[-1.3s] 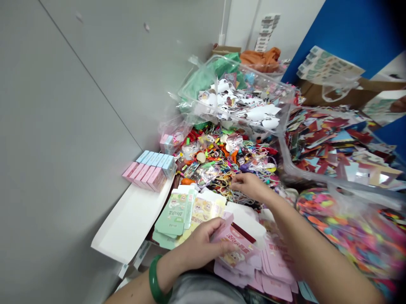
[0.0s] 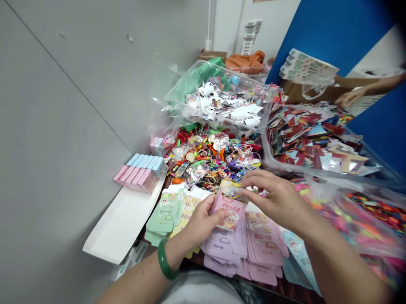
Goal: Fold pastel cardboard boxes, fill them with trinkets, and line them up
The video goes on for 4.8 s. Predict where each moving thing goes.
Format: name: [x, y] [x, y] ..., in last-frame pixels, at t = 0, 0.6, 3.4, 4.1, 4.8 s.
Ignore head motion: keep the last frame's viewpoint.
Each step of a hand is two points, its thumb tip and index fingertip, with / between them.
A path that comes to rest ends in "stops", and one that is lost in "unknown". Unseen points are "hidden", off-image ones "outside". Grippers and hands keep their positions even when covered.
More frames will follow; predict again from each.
pink cardboard box: [228, 210] [234, 214] [149, 179] [151, 182] [151, 182]
left hand: [231, 212]/[228, 205] [233, 218]/[233, 206] [157, 189]/[151, 179] [215, 233]/[214, 219] [218, 237]/[217, 221]
right hand: [241, 190]/[240, 193] [249, 208]/[245, 208] [256, 220]/[254, 215] [236, 222]/[238, 230] [228, 230]/[236, 241]

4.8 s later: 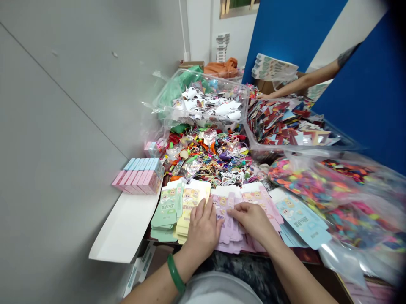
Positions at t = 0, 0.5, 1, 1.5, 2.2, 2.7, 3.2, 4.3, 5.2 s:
purple cardboard box: [226, 215] [227, 221] [232, 216] [230, 225] [225, 223] [225, 218] [224, 215] [217, 201] [222, 199]
left hand: [221, 219]/[217, 206] [228, 222]/[240, 214] [246, 217]/[241, 200] [234, 206]/[220, 191] [238, 225]/[239, 215] [242, 225]/[240, 213] [241, 226]/[237, 218] [220, 205]/[214, 193] [224, 200]/[218, 188]
right hand: [228, 209]/[237, 218] [243, 211]/[247, 219] [246, 205]/[243, 192] [241, 204]/[237, 196] [239, 207]/[238, 204] [239, 205]/[234, 203] [232, 211]/[225, 200] [235, 153]/[240, 157] [276, 140]/[274, 144]

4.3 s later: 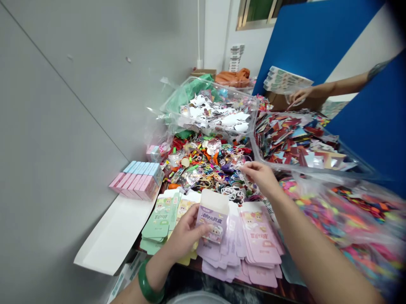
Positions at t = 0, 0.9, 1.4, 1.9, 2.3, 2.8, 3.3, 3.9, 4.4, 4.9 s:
purple cardboard box: [213, 220] [220, 217] [222, 218] [224, 215] [229, 218] [229, 223] [226, 225] [227, 226] [227, 225] [236, 226]
shiny foil card: hidden hidden hidden [332, 147] [274, 167] hidden hidden hidden hidden hidden
small multicolored toy: hidden hidden hidden hidden hidden hidden hidden [361, 195] [365, 191] [268, 192]
left hand: [214, 226]/[211, 210] [220, 220]/[216, 205] [221, 219]/[216, 205] [224, 216]/[219, 201] [229, 223]/[225, 203] [229, 224]/[222, 204] [226, 224]/[216, 207] [227, 224]/[217, 207] [226, 224]/[218, 207] [237, 230]/[234, 209]
right hand: [238, 168]/[242, 173] [284, 160]/[281, 163] unknown

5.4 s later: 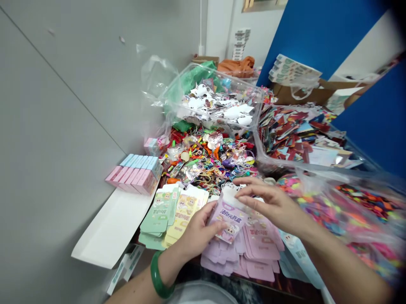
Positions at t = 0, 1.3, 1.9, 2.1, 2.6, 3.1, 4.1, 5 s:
purple cardboard box: [228, 218] [213, 208] [219, 215] [218, 213] [219, 213] [216, 217] [223, 213] [228, 213]
small clear trinket packet: hidden [241, 153] [227, 204] [224, 203] hidden hidden hidden hidden
dark purple trinket: hidden [227, 162] [227, 162] [227, 162] [227, 162] [233, 153] [231, 193] [234, 203]
left hand: [229, 224]/[227, 202] [212, 214]/[210, 196] [221, 223]/[222, 202] [219, 221]/[219, 202] [219, 219]/[218, 210] [217, 221]/[216, 209] [226, 216]/[223, 205] [232, 219]/[228, 207]
right hand: [238, 201]/[234, 203] [246, 153]/[248, 156] [232, 204]/[231, 210] [231, 201]/[228, 207] [234, 179]/[228, 182] [233, 156]/[234, 158] [238, 189]/[236, 190] [246, 199]/[235, 194]

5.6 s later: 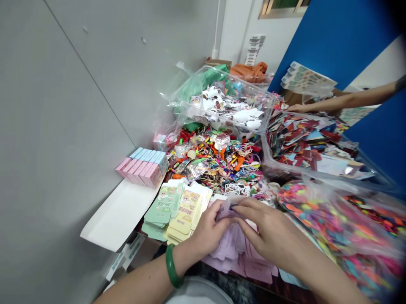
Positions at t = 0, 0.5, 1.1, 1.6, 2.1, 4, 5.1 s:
purple cardboard box: [227, 215] [223, 216] [230, 220] [231, 221] [227, 220] [113, 183] [117, 183]
dark purple trinket: [233, 207] [231, 211] [230, 215] [231, 218] hidden hidden hidden
left hand: [232, 218]/[233, 212] [220, 223]/[226, 217] [224, 219]/[228, 200] [227, 212]/[226, 208] [227, 222]/[226, 213] [114, 188]/[113, 182] [200, 230]/[199, 207]
right hand: [239, 215]/[230, 213] [221, 220]/[222, 223] [238, 213]/[237, 212] [239, 215]/[234, 209] [238, 223]/[234, 216] [248, 221]/[246, 216] [228, 204]/[238, 218]

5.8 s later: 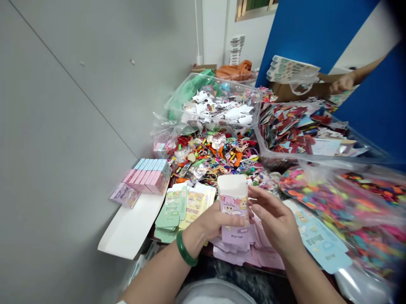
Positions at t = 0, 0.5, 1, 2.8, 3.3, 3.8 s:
purple cardboard box: [234, 211] [235, 221] [233, 233] [238, 213] [236, 207] [239, 199]
shiny foil card: hidden hidden hidden [322, 146] [338, 140] hidden
left hand: [249, 224]/[251, 208] [243, 211]/[224, 189] [235, 205]/[226, 197] [238, 212]/[235, 200] [238, 205]/[234, 193] [242, 197]/[237, 188]
right hand: [252, 204]/[251, 187] [247, 202]/[244, 195] [240, 208]/[241, 215] [335, 134]/[340, 137] [361, 129]/[358, 130] unknown

